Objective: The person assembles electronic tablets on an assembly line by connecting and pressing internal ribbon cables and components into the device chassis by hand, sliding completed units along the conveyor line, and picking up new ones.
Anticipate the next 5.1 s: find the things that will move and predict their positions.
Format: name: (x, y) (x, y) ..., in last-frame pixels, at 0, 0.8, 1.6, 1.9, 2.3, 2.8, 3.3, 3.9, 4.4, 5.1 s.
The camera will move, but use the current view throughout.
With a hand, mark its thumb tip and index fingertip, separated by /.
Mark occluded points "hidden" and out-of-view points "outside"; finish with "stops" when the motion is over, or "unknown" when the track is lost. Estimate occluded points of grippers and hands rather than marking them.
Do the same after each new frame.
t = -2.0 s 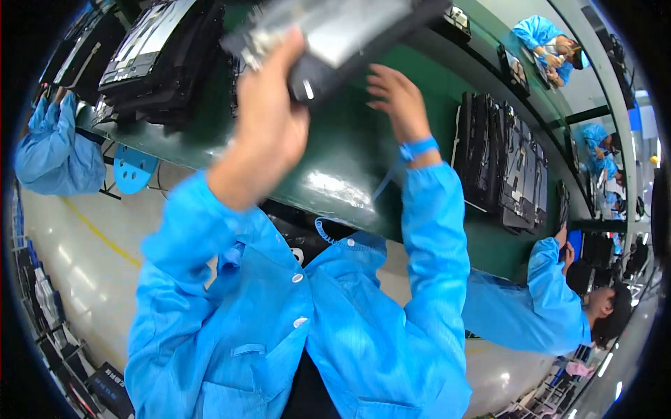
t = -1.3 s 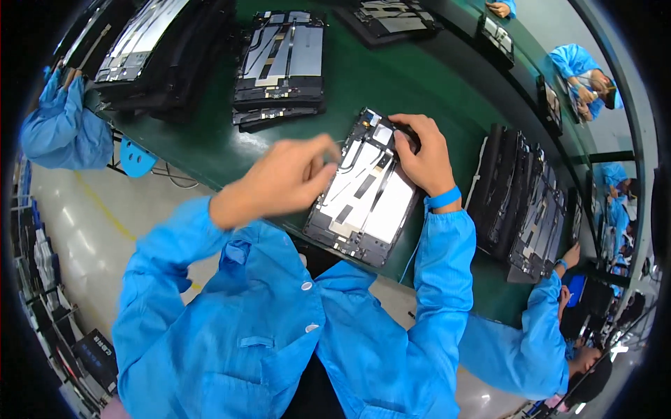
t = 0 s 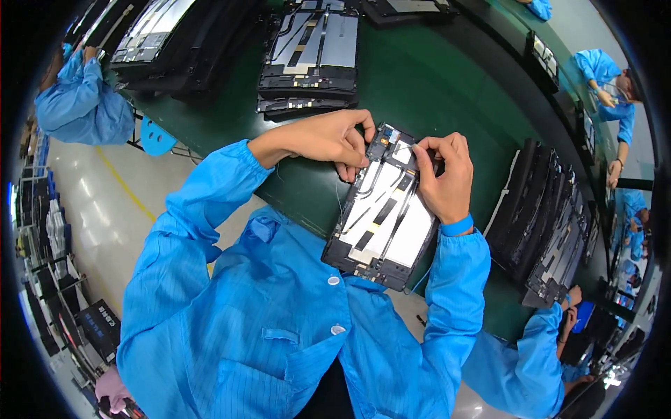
left hand: (368, 166)/(367, 143) (367, 165)/(367, 143) (365, 167)/(367, 153) (361, 174)/(368, 164) (370, 184)/(375, 164) (390, 174)/(404, 142) (406, 206)/(430, 156) (411, 218)/(430, 199) (412, 217)/(428, 197) (402, 205)/(420, 195)
right hand: (416, 151)/(423, 150) (407, 163)/(414, 160) (412, 176)/(419, 171) (409, 185)/(414, 178) (409, 184)/(414, 178) (438, 194)/(445, 195) (442, 198)/(449, 198) (442, 204)/(449, 202) (442, 203)/(449, 200) (436, 175)/(439, 174)

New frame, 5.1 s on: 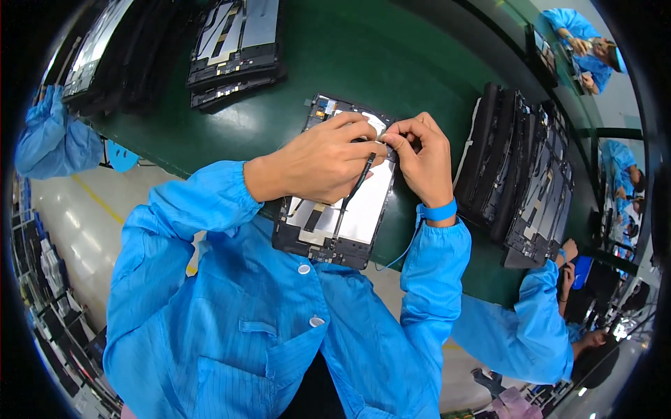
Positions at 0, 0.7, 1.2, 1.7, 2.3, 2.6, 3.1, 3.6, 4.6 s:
open tablet chassis with ribbon cables: (340, 183) (340, 182) (341, 182) (341, 183) (342, 183) (341, 182) (343, 182) (328, 184) (321, 183)
left hand: (353, 173)/(370, 160) (356, 171)/(378, 160) (349, 175)/(379, 162) (351, 175)/(376, 161) (358, 173)/(375, 161) (356, 170)/(371, 160) (330, 109)/(342, 104) (292, 148)/(294, 128) (280, 176)/(280, 165)
right hand: (386, 136)/(390, 134) (389, 157)/(390, 121) (390, 160)/(392, 122) (391, 160)/(393, 119) (393, 159)/(395, 119) (392, 158)/(398, 118) (394, 156)/(398, 117) (372, 144)/(359, 122) (321, 146)/(313, 155)

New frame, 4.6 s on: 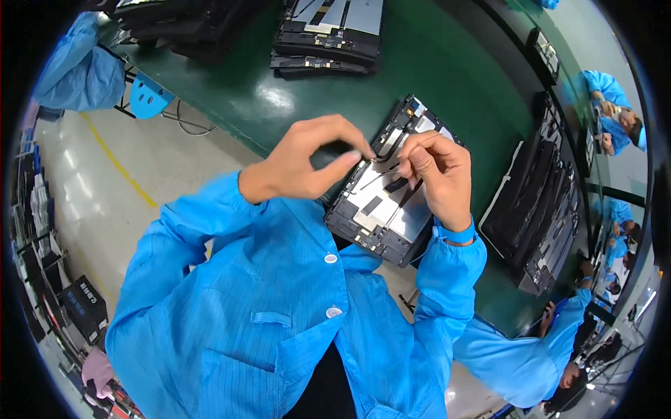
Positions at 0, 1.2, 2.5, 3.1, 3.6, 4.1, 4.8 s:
open tablet chassis with ribbon cables: (393, 182) (408, 182) (411, 182) (414, 180) (413, 172) (433, 130) outside
open tablet chassis with ribbon cables: (548, 124) (548, 124) (548, 124) (548, 124) (548, 124) (548, 124) (547, 70)
left hand: (351, 164)/(357, 154) (351, 163)/(360, 157) (356, 166)/(369, 150) (372, 152)/(384, 129) (354, 205)/(384, 164) (373, 189)/(384, 166) (397, 14)/(402, 6)
right hand: (403, 148)/(391, 154) (399, 127)/(387, 128) (398, 123)/(398, 113) (402, 117)/(403, 115) (406, 120)/(408, 118) (469, 94)/(489, 74) (486, 38)/(495, 28)

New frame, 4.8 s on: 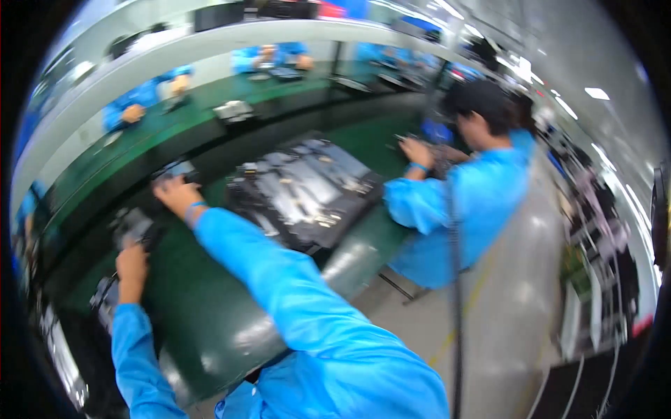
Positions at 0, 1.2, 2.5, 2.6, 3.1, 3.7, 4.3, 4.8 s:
open tablet chassis with ribbon cables: (134, 230) (120, 239) hidden hidden hidden hidden hidden hidden
open tablet chassis with ribbon cables: (176, 176) (177, 337) (171, 333) (172, 333) (173, 331) (178, 335) stops
short stack of open tablets: (105, 299) (105, 299) (105, 299) (105, 299) (105, 299) (125, 307) (130, 331) (130, 331)
left hand: (143, 253)/(138, 246) (187, 313)/(179, 282) (203, 326)/(191, 291) (204, 327)/(192, 291) (204, 327)/(192, 292) (135, 273)/(126, 264) (188, 328)/(174, 317) (210, 336)/(201, 326)
right hand: (170, 195)/(165, 182) (204, 288)/(193, 282) (214, 303)/(214, 297) (216, 305)/(216, 299) (223, 310)/(221, 304) stops

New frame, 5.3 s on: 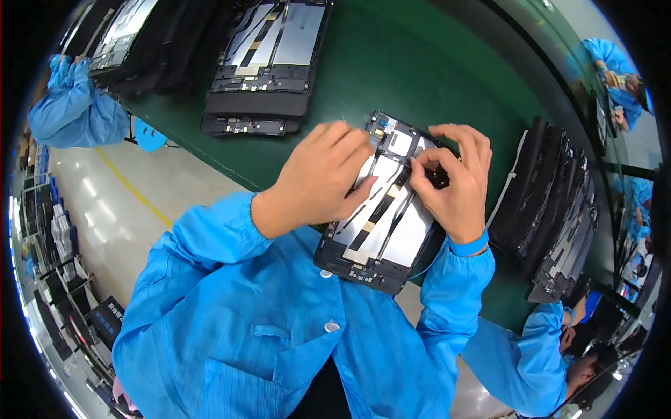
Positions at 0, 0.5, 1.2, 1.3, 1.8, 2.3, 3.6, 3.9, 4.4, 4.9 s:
left hand: (366, 180)/(371, 152) (401, 182)/(404, 122) (380, 205)/(390, 191) (389, 219)/(398, 202) (379, 198)/(409, 179) (387, 198)/(427, 185) (391, 196)/(428, 180) (389, 197)/(427, 181) (390, 204)/(425, 184) (389, 198)/(424, 183)
right hand: (421, 168)/(427, 163) (437, 185)/(442, 174) (438, 185)/(449, 161) (439, 186)/(450, 161) (440, 187)/(451, 158) (441, 190)/(454, 157) (435, 153)/(450, 138) (443, 157)/(458, 144) (446, 160)/(462, 149) (439, 152)/(453, 145)

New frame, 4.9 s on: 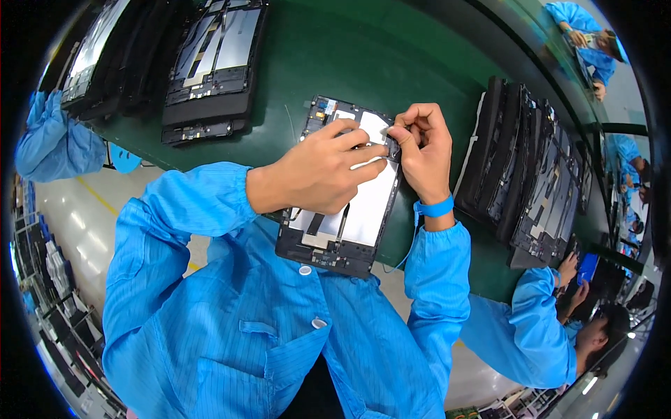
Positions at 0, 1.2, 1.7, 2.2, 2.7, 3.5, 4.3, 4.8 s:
left hand: (346, 182)/(379, 162) (349, 171)/(374, 164) (350, 176)/(379, 165) (354, 176)/(379, 166) (297, 127)/(295, 102) (277, 206)/(290, 197) (282, 206)/(292, 194) (285, 190)/(295, 179)
right hand: (393, 129)/(405, 119) (391, 160)/(395, 118) (392, 163)/(396, 119) (394, 163)/(397, 119) (406, 136)/(418, 108) (320, 165)/(307, 172) (312, 158)/(300, 154) (318, 152)/(308, 138)

